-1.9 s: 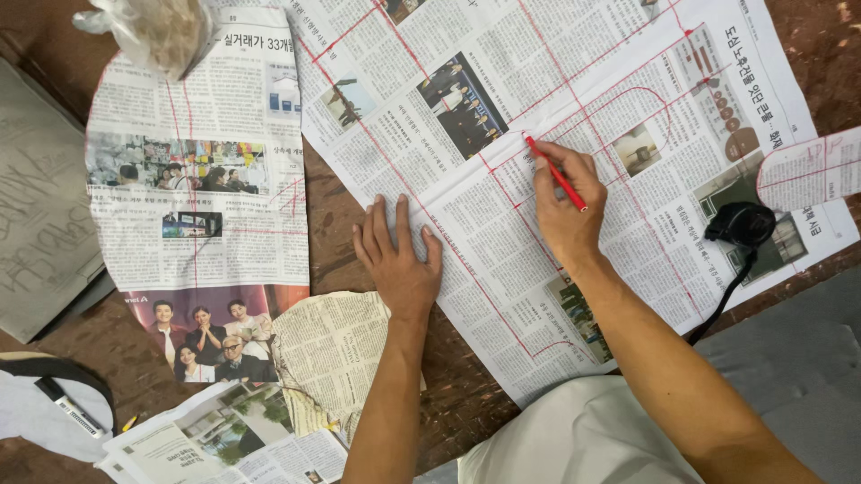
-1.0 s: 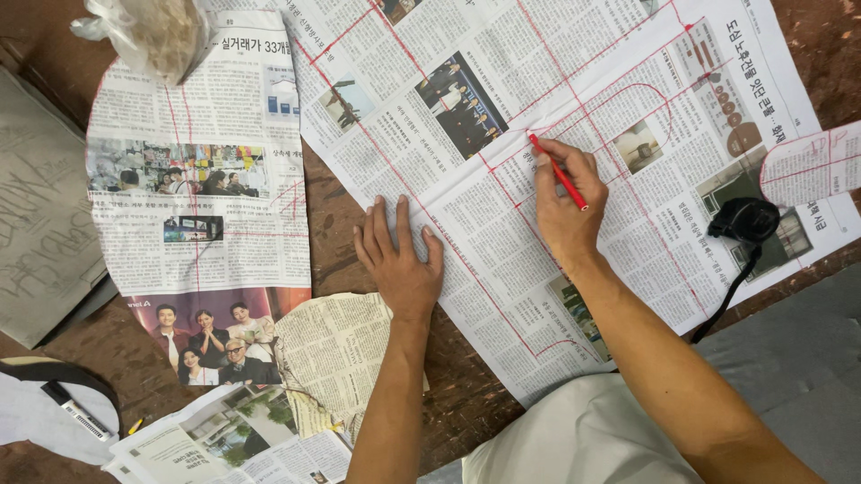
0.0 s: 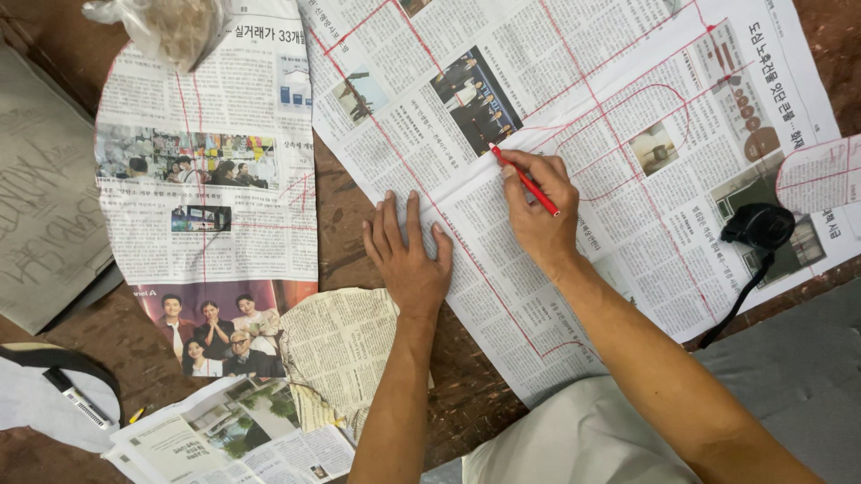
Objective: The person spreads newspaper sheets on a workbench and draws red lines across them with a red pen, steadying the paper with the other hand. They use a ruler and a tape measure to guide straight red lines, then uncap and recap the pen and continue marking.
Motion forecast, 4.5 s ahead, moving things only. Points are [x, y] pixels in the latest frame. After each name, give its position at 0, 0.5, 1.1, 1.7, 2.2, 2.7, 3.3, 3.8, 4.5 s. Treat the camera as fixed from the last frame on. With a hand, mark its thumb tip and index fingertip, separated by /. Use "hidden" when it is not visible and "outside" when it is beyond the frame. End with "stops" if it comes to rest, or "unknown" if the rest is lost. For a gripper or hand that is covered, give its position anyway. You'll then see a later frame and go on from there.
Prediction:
red pen: [525, 180] [584, 168] [611, 160] [567, 173] [544, 173] [538, 175] [592, 235] [750, 166] [810, 27]
left hand: [434, 227]/[412, 196] [433, 227]/[411, 196] [432, 228]/[410, 197] [431, 227]/[411, 197] [433, 226]/[412, 196] [433, 226]/[412, 196] [432, 214]/[410, 182] [490, 376]/[482, 359] [623, 318]/[614, 312]
right hand: [510, 174]/[506, 155] [571, 153]/[571, 136] [597, 149]/[594, 134] [553, 161]/[551, 145] [529, 162]/[525, 143] [520, 166]/[515, 149] [574, 208]/[567, 182] [720, 165]/[709, 140] [769, 53]/[749, 30]

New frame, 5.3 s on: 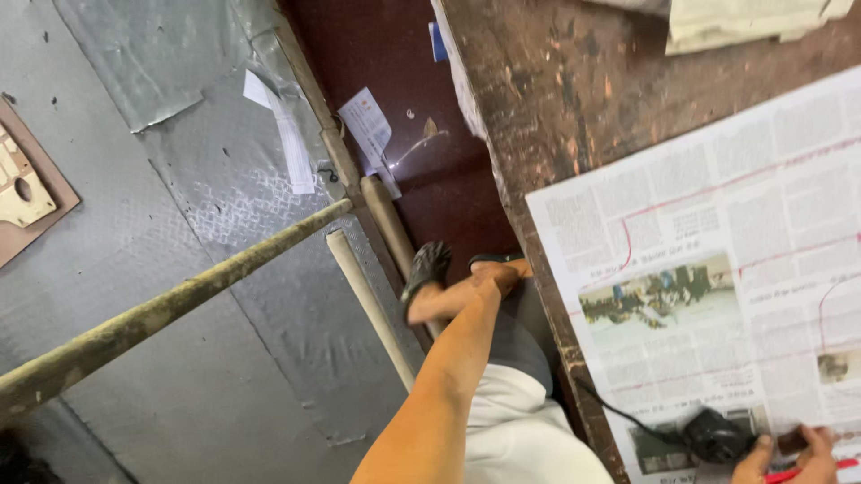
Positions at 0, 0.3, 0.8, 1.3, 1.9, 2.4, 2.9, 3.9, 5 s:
red pen: [796, 473] [821, 463] [755, 478] [687, 463] [666, 443] [698, 468] outside [632, 349] [727, 324]
large newspaper sheet with red lines: [727, 289] [727, 289] [727, 289] [727, 289] [727, 289] [727, 289] [727, 289] [727, 289] [840, 271]
black tape measure with strap: [714, 437] [714, 437] [714, 437] [714, 437] [716, 441] [740, 462] outside outside outside
left hand: [518, 261]/[509, 256] [499, 246]/[492, 241] [381, 135]/[376, 114] [657, 276]/[746, 321] outside [776, 138]/[847, 119] [510, 219]/[570, 161] [525, 215]/[569, 163] [549, 224]/[584, 164]
right hand: [767, 430]/[803, 429] [761, 424]/[796, 422] [731, 439]/[761, 446] [678, 426]/[707, 437] [646, 394]/[690, 411] [673, 415]/[717, 437] outside/[829, 478] [630, 326]/[635, 314] [730, 319]/[732, 291]

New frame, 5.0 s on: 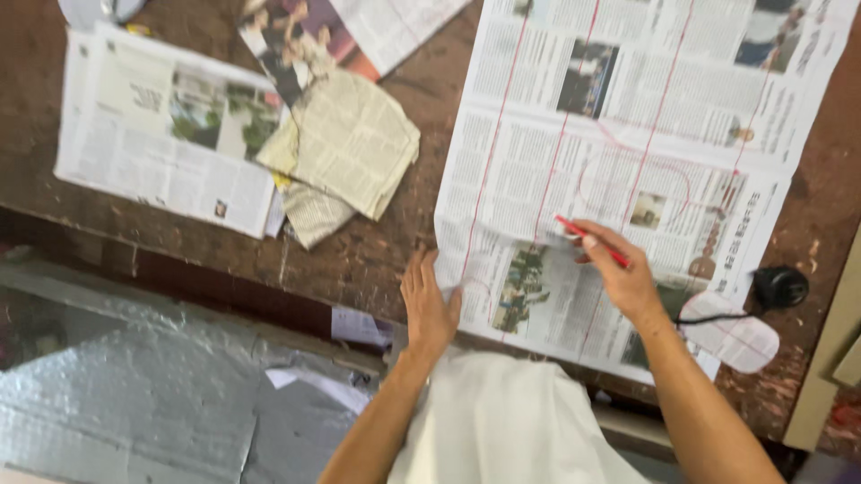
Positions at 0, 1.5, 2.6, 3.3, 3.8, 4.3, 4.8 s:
red pen: [593, 242] [615, 64] [573, 239] [563, 261] [556, 255] [547, 226] [547, 232]
left hand: [458, 292]/[434, 251] [533, 294]/[509, 258] [497, 291]/[452, 242] [510, 316]/[454, 239] stops
right hand: [589, 240]/[576, 223] [608, 64]/[596, 44] [564, 245]/[549, 238] [558, 271]/[539, 265] [553, 268]/[534, 263] [545, 236]/[529, 230] [542, 237]/[525, 230]

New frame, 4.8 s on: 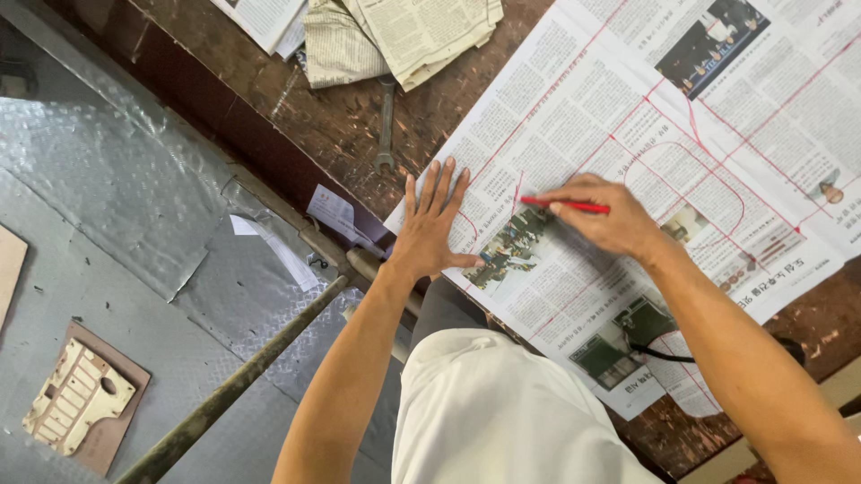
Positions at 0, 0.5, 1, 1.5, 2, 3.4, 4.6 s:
red pen: [565, 204] [586, 157] [574, 173] [587, 150] [733, 52] [589, 150] [556, 198]
left hand: [477, 272]/[461, 172] [475, 271]/[458, 174] [472, 273]/[455, 175] [468, 273]/[449, 177] [465, 274]/[445, 180] [469, 273]/[455, 175] [471, 275]/[459, 173]
right hand: [558, 207]/[544, 192] [574, 166]/[564, 151] [566, 176]/[557, 158] [582, 149]/[576, 132] [728, 43]/[729, 26] [579, 154]/[573, 137] [547, 207]/[531, 190]

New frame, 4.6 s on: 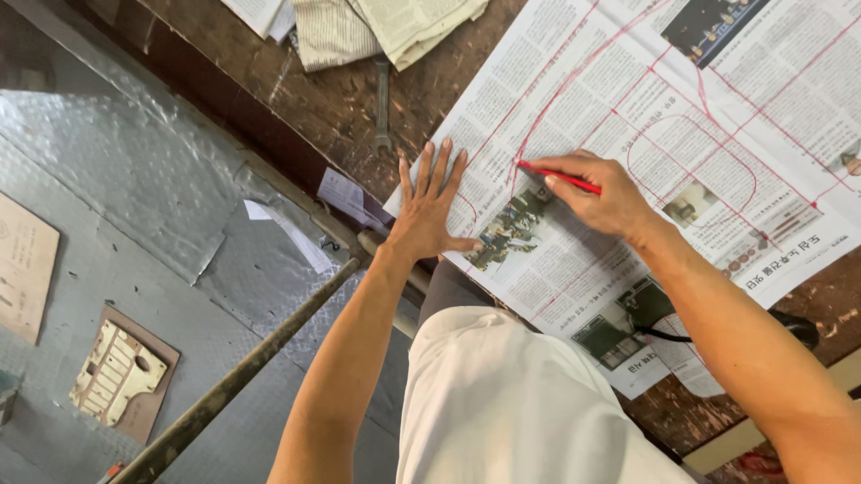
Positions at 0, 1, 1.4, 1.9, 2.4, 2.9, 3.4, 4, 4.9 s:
red pen: [560, 177] [557, 191] [563, 172] [576, 143] [562, 166] [579, 136] [679, 46] [655, 63] [586, 235]
left hand: [476, 257]/[461, 154] [476, 256]/[462, 152] [474, 257]/[461, 153] [472, 257]/[457, 155] [470, 256]/[453, 156] [463, 257]/[444, 158] [459, 258]/[437, 160] [460, 258]/[438, 159] [456, 251]/[435, 152]
right hand: [550, 186]/[534, 170] [546, 202]/[526, 188] [552, 185]/[532, 172] [567, 151]/[553, 131] [554, 168]/[538, 148] [572, 138]/[563, 115] [670, 47]/[674, 17] [660, 54]/[661, 27] [564, 235]/[556, 213]

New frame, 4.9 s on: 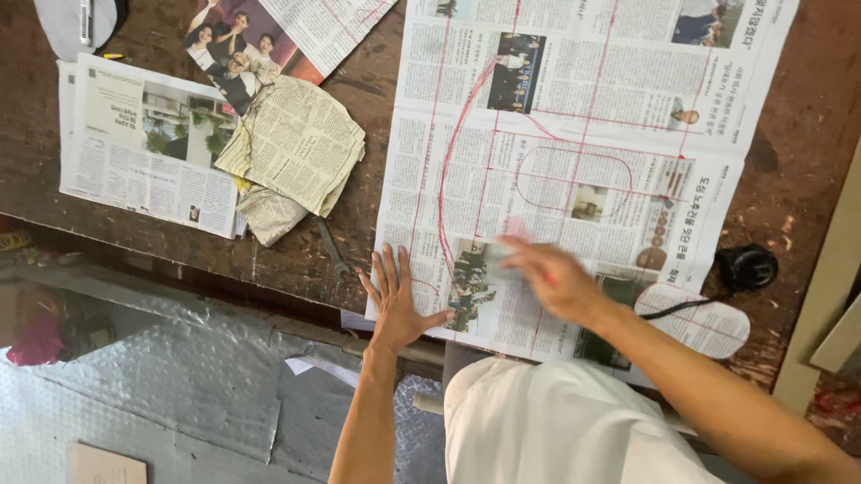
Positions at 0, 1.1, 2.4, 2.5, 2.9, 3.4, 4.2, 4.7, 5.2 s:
red pen: [537, 258] [787, 280] [721, 292] [726, 302] [743, 308] [514, 264] [504, 255] [488, 236] [530, 248]
black tape measure with strap: [747, 268] [801, 273] [808, 242] stops
small oval newspaper cutout: [693, 320] [693, 320] [774, 336] [760, 336] [745, 347] stops
left hand: [452, 320]/[396, 249] [444, 287]/[392, 232] [439, 291]/[389, 234] [440, 291]/[390, 234] [444, 292]/[391, 233] [461, 301]/[401, 231] [472, 312]/[413, 229] [469, 311]/[410, 235] [462, 316]/[403, 241]
right hand: [520, 267]/[503, 253] [743, 282]/[761, 263] [683, 303]/[699, 270] [685, 312]/[699, 283] [702, 316]/[712, 286] [511, 269]/[493, 264] [493, 268]/[483, 264] [475, 235]/[466, 233] [516, 250]/[507, 230]

